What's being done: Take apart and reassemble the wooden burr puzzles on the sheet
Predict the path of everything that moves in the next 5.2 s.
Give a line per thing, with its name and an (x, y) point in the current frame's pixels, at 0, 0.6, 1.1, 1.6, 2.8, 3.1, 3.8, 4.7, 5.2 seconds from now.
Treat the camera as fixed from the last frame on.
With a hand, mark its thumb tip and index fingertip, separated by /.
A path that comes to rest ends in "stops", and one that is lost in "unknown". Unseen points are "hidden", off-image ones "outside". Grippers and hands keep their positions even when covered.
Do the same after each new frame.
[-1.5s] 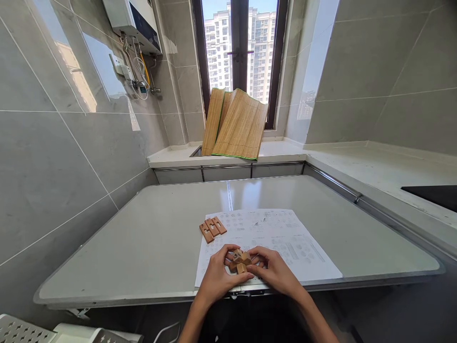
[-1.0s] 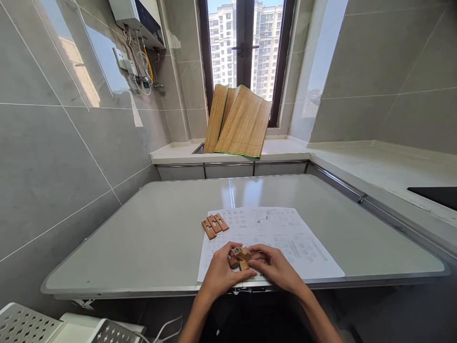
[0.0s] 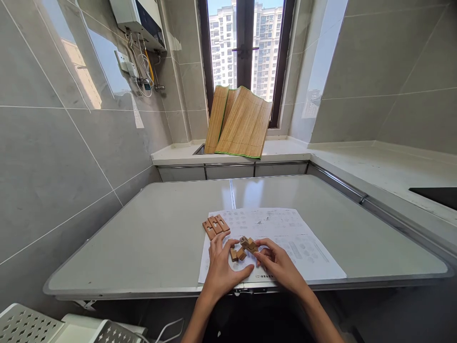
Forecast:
light notched wooden block: (239, 254) (239, 252) (239, 243) (222, 241) (229, 250) (232, 250) hidden (227, 218) (227, 218)
light notched wooden block: (234, 254) (234, 254) (234, 254) (234, 254) (235, 248) (236, 248) (237, 214) (230, 216) (230, 216)
light notched block with number mark: (248, 245) (247, 245) (245, 251) (246, 245) (241, 247) (242, 247) (240, 212) (234, 214) (234, 214)
left hand: (248, 265)/(241, 244) (243, 254)/(241, 257) (238, 250)/(238, 254) (224, 247)/(221, 252) (241, 264)/(233, 240) (250, 264)/(244, 237) (248, 222)/(243, 208) (219, 227)/(217, 224) (230, 253)/(223, 263)
right hand: (255, 252)/(253, 246) (254, 252)/(252, 248) (252, 256)/(250, 253) (251, 251)/(251, 249) (246, 257)/(244, 250) (249, 252)/(247, 248) (254, 246)/(251, 246) (253, 245)/(251, 250) (252, 247)/(251, 251)

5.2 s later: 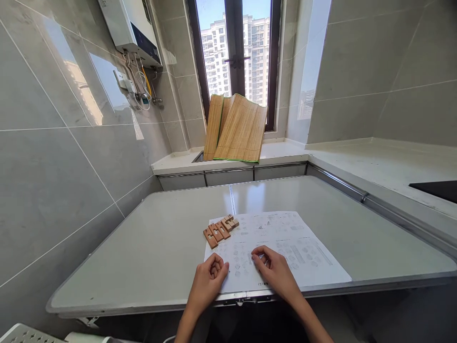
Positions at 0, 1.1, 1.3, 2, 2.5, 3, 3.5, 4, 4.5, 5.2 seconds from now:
flat brown slotted wooden piece: (210, 238) (210, 238) (210, 238) (210, 238) (210, 238) (210, 238) (213, 238) (214, 238) (216, 237) (240, 257)
flat brown slotted wooden piece: (216, 232) (216, 232) (216, 232) (216, 232) (216, 232) (216, 232) (218, 233) (219, 232) (219, 234) (246, 256)
flat brown slotted wooden piece: (224, 231) (224, 231) (224, 231) (224, 231) (224, 231) (224, 231) (224, 231) (223, 229) (221, 233) (251, 254)
left hand: (230, 262)/(224, 272) (226, 262)/(221, 271) (226, 262)/(221, 271) (227, 262)/(221, 272) (227, 262)/(221, 272) (228, 262)/(223, 272) (224, 242)/(217, 230) (227, 234)/(218, 220) (226, 240)/(217, 223) (257, 273)/(251, 238)

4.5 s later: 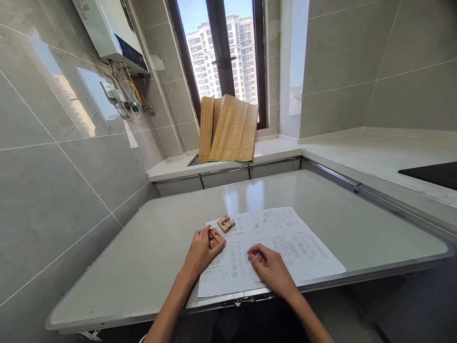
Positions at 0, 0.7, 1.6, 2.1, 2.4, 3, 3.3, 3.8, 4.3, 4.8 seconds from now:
flat brown slotted wooden piece: (211, 241) (235, 259) (226, 255) (221, 251) (221, 250) (225, 247) (232, 251) stops
flat brown slotted wooden piece: (214, 238) (237, 258) (228, 257) stops
flat brown slotted wooden piece: (217, 236) (246, 255) (246, 254) (249, 250) (249, 248) (250, 248) (250, 247) (250, 243) (245, 243) (245, 244)
left hand: (222, 243)/(213, 226) (254, 273)/(246, 239) (229, 268)/(228, 247) (222, 256)/(219, 250) (222, 254)/(218, 258) (225, 251)/(228, 261) (229, 256)/(233, 268) (232, 259)/(239, 264) stops
right hand: (250, 254)/(248, 257) (255, 250)/(253, 252) (249, 260)/(247, 252) (252, 255)/(253, 250) (255, 254)/(254, 250) (255, 253)/(254, 248) (257, 252)/(253, 250) (257, 248)/(253, 249) (252, 251)/(249, 251) (251, 254)/(247, 255)

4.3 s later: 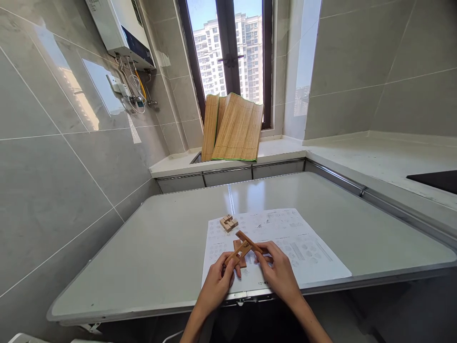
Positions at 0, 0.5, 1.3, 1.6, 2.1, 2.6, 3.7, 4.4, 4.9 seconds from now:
flat brown slotted wooden piece: (239, 252) (239, 252) (239, 252) (240, 252) (238, 249) (232, 247) (234, 248) (250, 270) (250, 268)
flat brown slotted wooden piece: (249, 242) (249, 243) (236, 255) (237, 256) (234, 253) (229, 250) (232, 253) (239, 264) (241, 261)
left hand: (237, 259)/(242, 259) (235, 259)/(241, 261) (236, 259)/(240, 266) (235, 259)/(239, 265) (232, 255)/(236, 263) (228, 254)/(232, 261) (230, 257)/(235, 261) (243, 275)/(247, 283) (241, 273)/(244, 284)
right hand: (257, 250)/(253, 250) (255, 253)/(251, 253) (248, 266)/(242, 265) (248, 268)/(242, 265) (247, 265)/(240, 261) (243, 263)/(238, 254) (242, 264)/(238, 264) (237, 273)/(235, 261) (238, 267)/(235, 261)

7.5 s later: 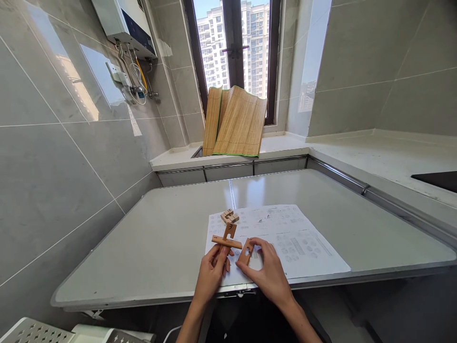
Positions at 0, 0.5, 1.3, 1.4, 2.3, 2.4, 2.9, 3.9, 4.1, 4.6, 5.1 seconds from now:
light notched wooden block: (226, 219) (226, 219) (226, 219) (226, 219) (226, 219) (226, 219) (226, 219) (229, 215) (230, 213) (229, 210) (242, 211)
light notched wooden block: (230, 217) (230, 217) (230, 217) (230, 217) (230, 217) (230, 217) (230, 217) (232, 213) (233, 211) (233, 208) (246, 210)
light notched block with number mark: (233, 215) (233, 215) (233, 215) (233, 215) (233, 215) (233, 215) (233, 215) (235, 210) (236, 209) (236, 207) (250, 208)
flat brown slotted wooden piece: (228, 237) (228, 237) (238, 245) (241, 248) (275, 227) (292, 215) (301, 210) stops
flat brown slotted wooden piece: (246, 254) (245, 251) (243, 256) (241, 259) (273, 234) (291, 221) (302, 216) (303, 208) stops
flat brown slotted wooden piece: (227, 242) (227, 244) (236, 253) (240, 256) (275, 232) (292, 220) (304, 214) (305, 208) stops
left hand: (229, 248)/(233, 256) (229, 250)/(234, 256) (240, 259)/(239, 276) (242, 264)/(239, 279) (243, 263)/(247, 260) (243, 263)/(247, 263) (241, 262)/(246, 264) (238, 215)/(232, 210) (241, 216)/(231, 203) (238, 211)/(232, 201) (250, 215)/(247, 202)
right hand: (242, 261)/(249, 244) (251, 250)/(246, 241) (240, 265)/(245, 245) (239, 269)/(245, 245) (272, 237)/(280, 227) (287, 222)/(298, 216) (296, 211)/(309, 212) (259, 233)/(261, 242) (253, 238)/(257, 245) (250, 236)/(256, 241) (250, 224)/(253, 228)

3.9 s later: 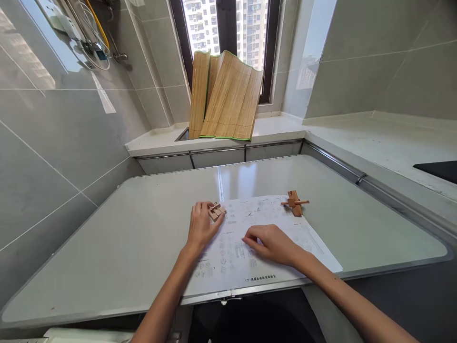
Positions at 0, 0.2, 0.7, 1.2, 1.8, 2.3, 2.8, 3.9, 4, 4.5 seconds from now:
light notched wooden block: (213, 214) (214, 211) (214, 207) (228, 208) (231, 209) (230, 210) (230, 212) (230, 209) (233, 209) (237, 212)
light notched wooden block: (216, 212) (218, 208) (218, 204) (233, 206) (236, 208) (235, 208) (236, 210) (231, 201) (234, 201) (237, 204)
light notched block with number mark: (220, 209) (221, 206) (222, 202) (237, 204) (241, 206) (240, 207) (240, 208) (237, 206) stops
left hand: (223, 214)/(216, 208) (226, 213)/(216, 199) (224, 207)/(217, 196) (237, 211)/(234, 197) (242, 215)/(239, 198) (240, 215)/(238, 199) (236, 220)/(234, 202) (237, 215)/(234, 197) (240, 217)/(236, 197) (243, 220)/(239, 199)
right hand: (246, 239)/(248, 247) (239, 242)/(243, 249) (236, 238)/(243, 244) (236, 224)/(240, 229) (242, 215)/(245, 222) (245, 209)/(243, 209) (243, 218)/(241, 205) (244, 208)/(239, 202) (244, 209)/(241, 205) (243, 203)/(243, 204)

